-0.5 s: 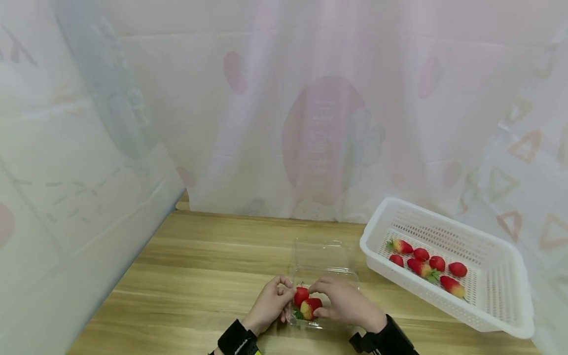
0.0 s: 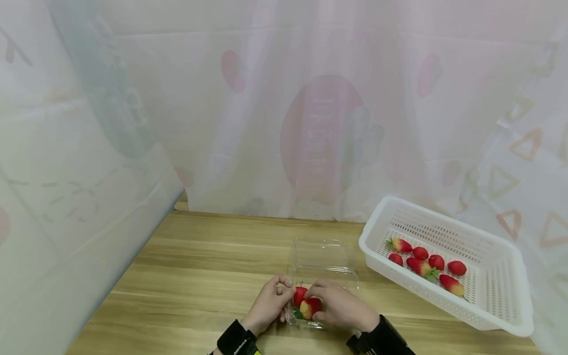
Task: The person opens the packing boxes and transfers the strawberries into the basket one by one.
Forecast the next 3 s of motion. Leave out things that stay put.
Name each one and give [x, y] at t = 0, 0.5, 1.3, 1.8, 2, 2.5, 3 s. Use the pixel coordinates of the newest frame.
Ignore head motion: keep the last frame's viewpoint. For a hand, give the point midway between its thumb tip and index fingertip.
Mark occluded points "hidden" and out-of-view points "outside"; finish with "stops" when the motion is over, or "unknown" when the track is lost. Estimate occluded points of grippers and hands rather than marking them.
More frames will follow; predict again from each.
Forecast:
large red and yellow strawberry: [311, 308] [311, 310] [311, 310] [312, 309] [313, 308] [318, 303] [331, 293]
right hand: [301, 307] [300, 309] [300, 310] [300, 309] [301, 307] [306, 301] [319, 294]

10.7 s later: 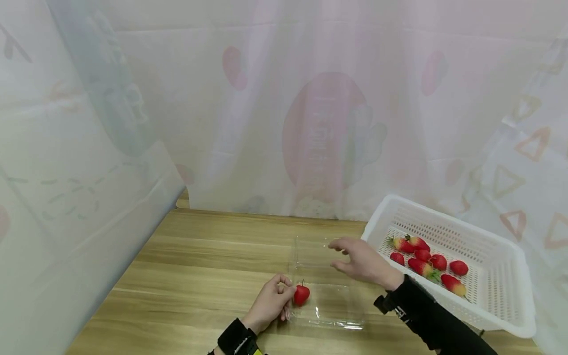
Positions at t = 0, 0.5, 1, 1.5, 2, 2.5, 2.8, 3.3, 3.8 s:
small red strawberry with stem: [302, 295] [302, 295] [302, 295] [302, 296] [301, 294] [305, 291] [309, 288] [316, 283] [332, 268]

